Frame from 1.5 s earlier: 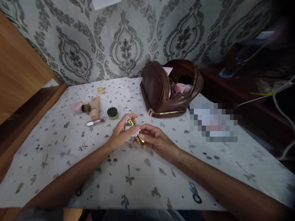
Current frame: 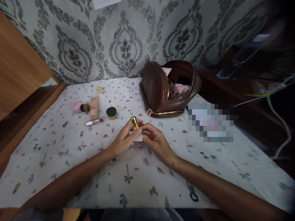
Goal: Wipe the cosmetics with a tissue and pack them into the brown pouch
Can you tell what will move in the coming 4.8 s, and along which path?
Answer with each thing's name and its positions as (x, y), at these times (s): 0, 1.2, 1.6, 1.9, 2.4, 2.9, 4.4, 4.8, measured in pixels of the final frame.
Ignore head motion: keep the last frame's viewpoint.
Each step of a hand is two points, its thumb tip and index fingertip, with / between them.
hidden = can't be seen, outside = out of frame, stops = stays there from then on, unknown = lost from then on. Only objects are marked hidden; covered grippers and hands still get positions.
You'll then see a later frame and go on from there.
gold cosmetic tube: (135, 124) hidden hidden (204, 85) (181, 90) hidden hidden hidden
white tissue: (137, 137) (174, 112) (179, 111) (177, 112) (175, 110) (174, 111) (93, 117) (105, 123)
brown leather pouch: (169, 89) (175, 83) (178, 83) (176, 83) (177, 80) (176, 80) (171, 89) (171, 89)
left hand: (143, 128)/(143, 123) (180, 109)/(183, 101) (172, 112)/(185, 98) (173, 114)/(184, 100) (175, 111)/(187, 99) (176, 109)/(188, 100) (99, 117)/(94, 110) (95, 126)/(95, 122)

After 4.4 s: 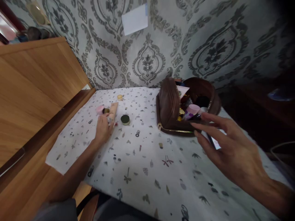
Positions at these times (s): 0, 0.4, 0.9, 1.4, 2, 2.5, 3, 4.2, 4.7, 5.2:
white tissue: (110, 122) (118, 128) (130, 139) (141, 129) (133, 127) (140, 129) hidden (141, 137) (140, 132) (145, 143)
pink lip gloss tube: (114, 125) (112, 125) (139, 140) (144, 128) (139, 134) (142, 142) (150, 138) (148, 139) (145, 140) (149, 135)
left hand: (114, 122)/(111, 116) (110, 128)/(111, 125) (132, 139)/(137, 134) (148, 133)/(140, 119) (137, 117)/(136, 128) (142, 126)/(146, 118) unknown
right hand: (195, 131)/(190, 125) (160, 149)/(152, 148) (141, 143)/(139, 143) (141, 139)/(144, 132) (140, 144)/(140, 139) (142, 143)/(140, 135) (151, 139)/(149, 130) (146, 141)/(146, 133) (143, 142)/(143, 134) (149, 138)/(147, 132)

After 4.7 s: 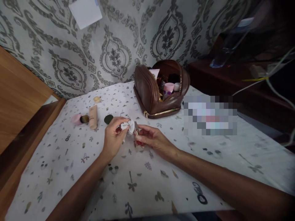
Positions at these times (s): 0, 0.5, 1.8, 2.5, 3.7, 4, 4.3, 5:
white tissue: (129, 126) (137, 136) (127, 127) (128, 128) (134, 139) (126, 128) (134, 139) (136, 143)
pink lip gloss tube: (136, 134) (139, 127) (137, 134) (139, 131) (138, 127) (137, 134) (138, 126) (141, 126)
left hand: (128, 125)/(131, 121) (131, 134)/(144, 131) (127, 126)/(131, 122) (128, 127)/(133, 122) (134, 135)/(141, 133) (127, 127)/(130, 123) (135, 136)/(141, 134) (137, 139)/(141, 138)
right hand: (136, 136)/(133, 128) (140, 128)/(136, 124) (138, 133)/(132, 125) (136, 134)/(134, 131) (138, 130)/(137, 127) (137, 133)/(134, 134) (140, 128)/(138, 124) (141, 125)/(140, 124)

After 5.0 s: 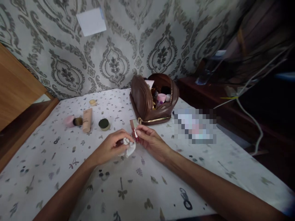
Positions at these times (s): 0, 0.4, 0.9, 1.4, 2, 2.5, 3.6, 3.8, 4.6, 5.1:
white tissue: (130, 147) (130, 152) (153, 146) (161, 125) (163, 120) (163, 120) (162, 118) (162, 121) (145, 137) (136, 146)
pink lip gloss tube: (135, 131) (133, 132) (169, 127) (189, 77) (170, 94) hidden hidden hidden hidden hidden
left hand: (130, 144)/(134, 143) (140, 143)/(140, 141) (166, 139)/(161, 141) (164, 122)/(161, 110) (162, 118)/(166, 112) (161, 115)/(167, 110) (164, 114)/(166, 112) (164, 114)/(166, 112) (160, 118)/(163, 109) (135, 145)/(142, 140)
right hand: (135, 131)/(134, 129) (134, 135)/(131, 129) (169, 126)/(163, 116) (190, 77)/(195, 67) (169, 98)/(164, 93) (165, 108)/(157, 109) (165, 96)/(161, 98) (164, 94)/(159, 96) (164, 97)/(158, 97) (167, 99)/(160, 99)

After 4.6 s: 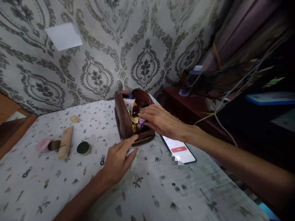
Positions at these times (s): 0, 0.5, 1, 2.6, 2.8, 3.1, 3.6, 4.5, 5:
white tissue: (123, 168) (115, 177) (116, 178) (116, 177) (114, 178) (114, 179) (114, 178) (111, 179) hidden
left hand: (136, 149)/(139, 137) (114, 177)/(121, 169) (112, 174)/(121, 169) (112, 173)/(122, 169) (114, 174)/(120, 168) (115, 176)/(119, 169) (115, 175)/(119, 169) (112, 175)/(116, 168) (48, 155)/(50, 141)
right hand: (142, 122)/(137, 120) (144, 125)/(137, 124) (139, 127)/(137, 127) (140, 126)/(142, 128) unknown

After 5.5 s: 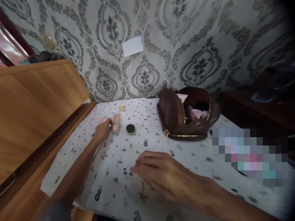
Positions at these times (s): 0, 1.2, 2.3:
short makeup brush: (110, 125) (124, 136) (125, 155)
left hand: (111, 126)/(111, 124) (121, 139)/(122, 132) (127, 141)/(129, 143)
right hand: (143, 180)/(128, 180) (130, 141)/(126, 142) (121, 162)/(126, 152)

